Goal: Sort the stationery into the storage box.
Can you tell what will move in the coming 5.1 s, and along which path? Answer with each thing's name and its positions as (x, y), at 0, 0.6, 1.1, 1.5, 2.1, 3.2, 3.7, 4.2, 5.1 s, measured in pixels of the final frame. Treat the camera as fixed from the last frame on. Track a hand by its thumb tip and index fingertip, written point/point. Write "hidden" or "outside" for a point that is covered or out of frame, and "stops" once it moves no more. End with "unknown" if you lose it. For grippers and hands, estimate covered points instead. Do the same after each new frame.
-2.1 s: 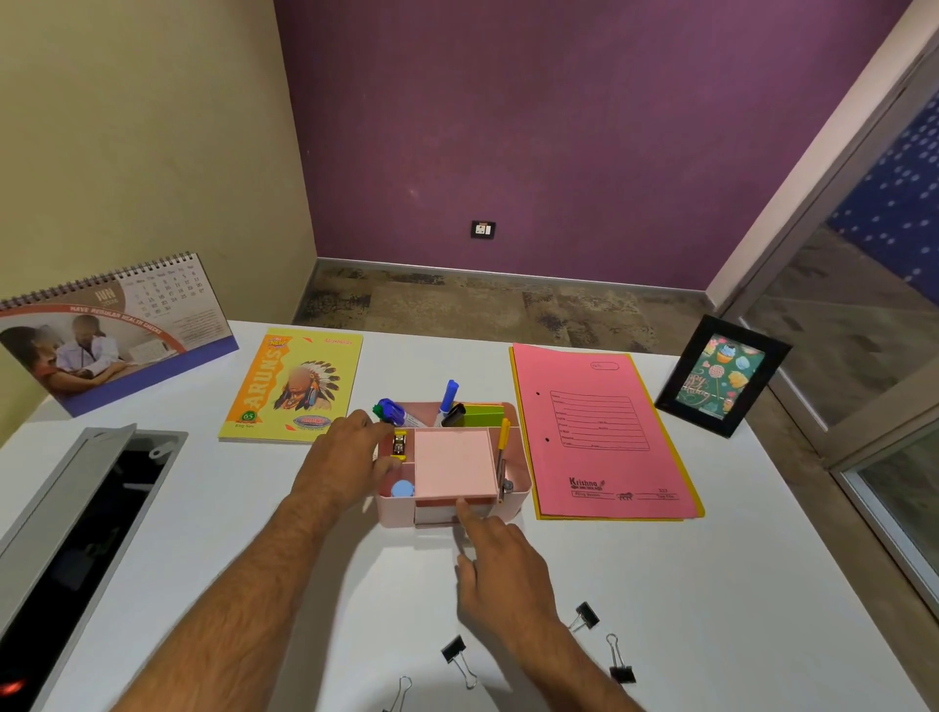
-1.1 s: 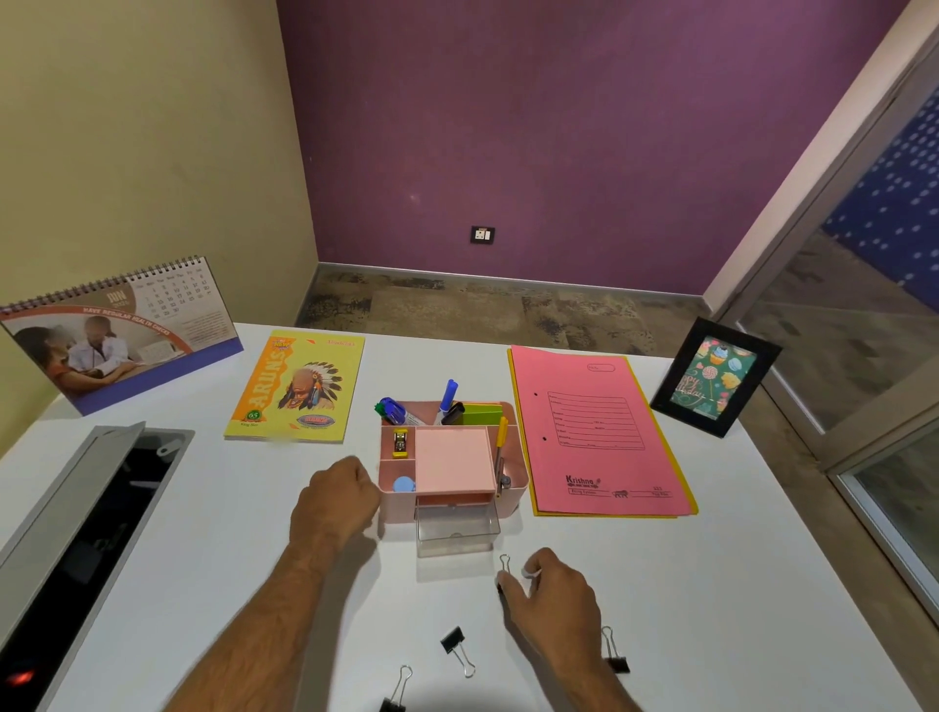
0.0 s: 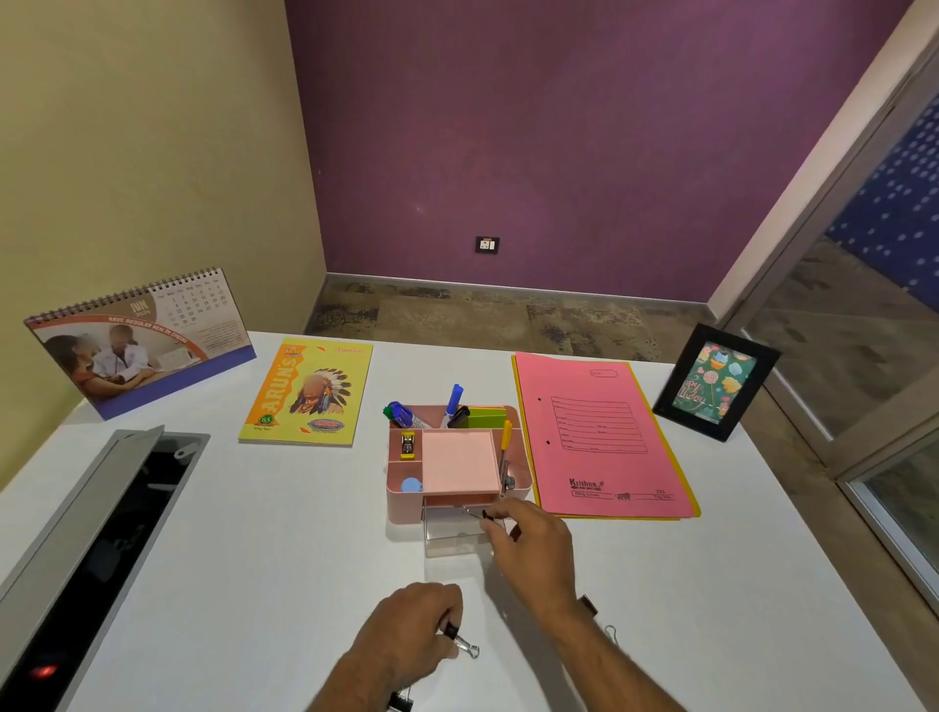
black binder clip: (484, 515) (477, 533) (472, 514) (472, 514) (472, 514) (472, 514) (472, 514) (472, 514) hidden
black binder clip: (453, 634) (459, 575) (478, 532) hidden hidden hidden hidden hidden hidden
black binder clip: (401, 702) (401, 702) (401, 702) (410, 676) (448, 614) (474, 522) (475, 521) (475, 521) hidden
black binder clip: hidden (565, 653) (565, 653) (565, 653) (565, 653) (565, 653) (572, 652) (540, 587) (485, 502)
left hand: (458, 652)/(453, 631) (466, 592)/(460, 581) (462, 611)/(420, 606) (418, 706)/(399, 667) (463, 637)/(444, 614) (542, 640)/(531, 611) (547, 677)/(562, 649) (547, 591)/(542, 585) (461, 528)/(480, 503)
right hand: (486, 522)/(482, 513) (487, 534)/(485, 524) (494, 535)/(487, 525) (491, 516)/(479, 509) (483, 533)/(472, 520) (499, 553)/(477, 531) (577, 540)/(563, 525) (586, 600)/(578, 571) (599, 616)/(588, 613)

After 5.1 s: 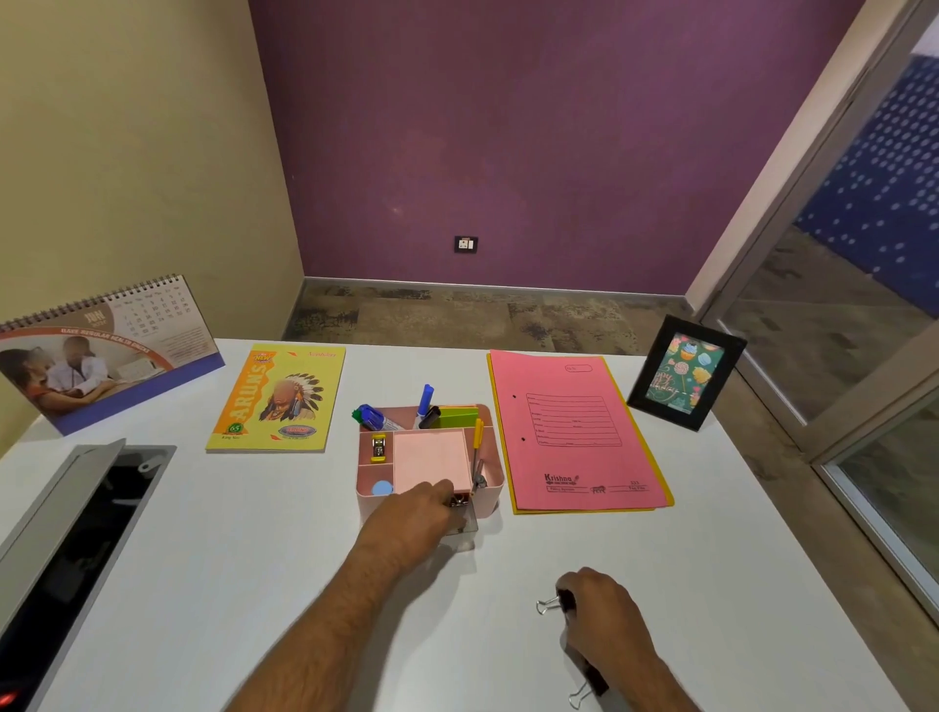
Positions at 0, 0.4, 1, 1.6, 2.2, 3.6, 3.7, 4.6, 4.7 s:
black binder clip: (562, 600) (564, 603) (504, 522) (442, 514) hidden hidden hidden hidden hidden
black binder clip: (585, 646) (585, 646) (585, 646) (585, 646) (563, 605) (434, 523) hidden hidden hidden
black binder clip: (594, 683) (594, 683) (594, 683) (594, 683) (594, 683) (586, 682) (592, 681) (494, 534) (485, 533)
left hand: (434, 529)/(453, 503) (415, 520)/(432, 503) (494, 521)/(493, 505) (443, 515)/(439, 513) (408, 515)/(421, 503) (424, 522)/(436, 517) (420, 527)/(432, 522) (477, 522)/(480, 506) (470, 518)/(477, 504)
right hand: (574, 610)/(563, 608) (585, 607)/(575, 605) (500, 533)/(514, 526) (562, 625)/(580, 606) (569, 616)/(568, 616) (592, 705)/(575, 650) outside/(586, 667) (496, 545)/(509, 538) (489, 543)/(501, 536)

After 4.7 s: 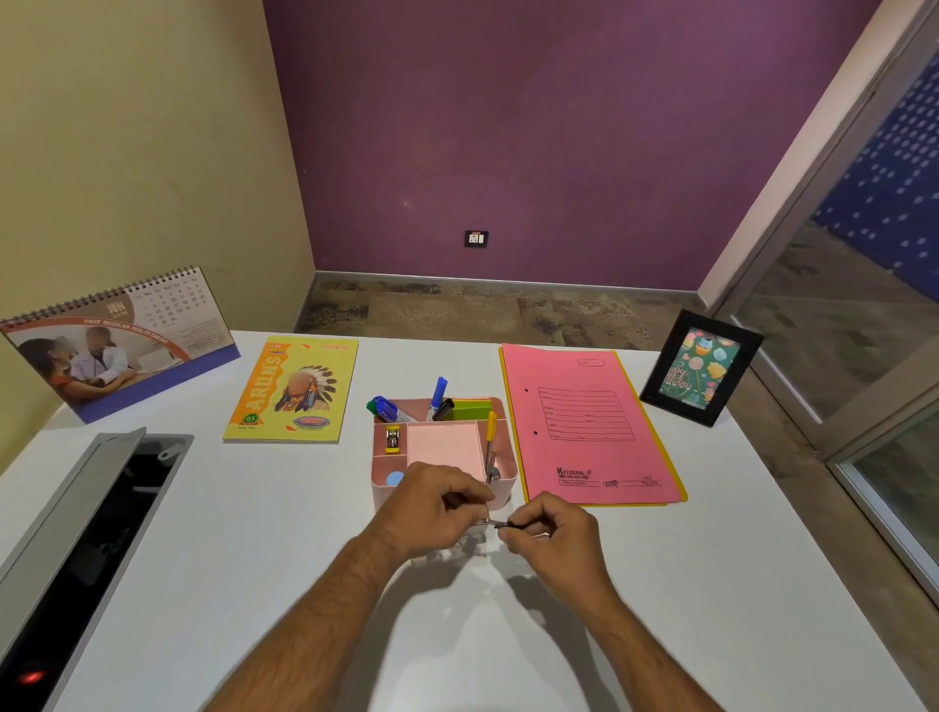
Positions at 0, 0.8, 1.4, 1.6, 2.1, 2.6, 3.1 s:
clear plastic drawer: (461, 520) (461, 520) (462, 513) (465, 504) (462, 499) (441, 487) (441, 487)
black binder clip: (500, 524) (460, 507) hidden hidden hidden hidden hidden
left hand: (484, 509)/(491, 496) (414, 558)/(431, 541) (468, 539)/(451, 491) (459, 505)/(455, 472) (450, 488)/(453, 463) (391, 466)/(376, 455) (367, 446)/(374, 431)
right hand: (503, 534)/(515, 528) (540, 590)/(564, 569) (536, 603)/(566, 575) (536, 603)/(566, 575) (541, 593)/(564, 573) (517, 464)/(516, 453) (506, 442)/(501, 427)

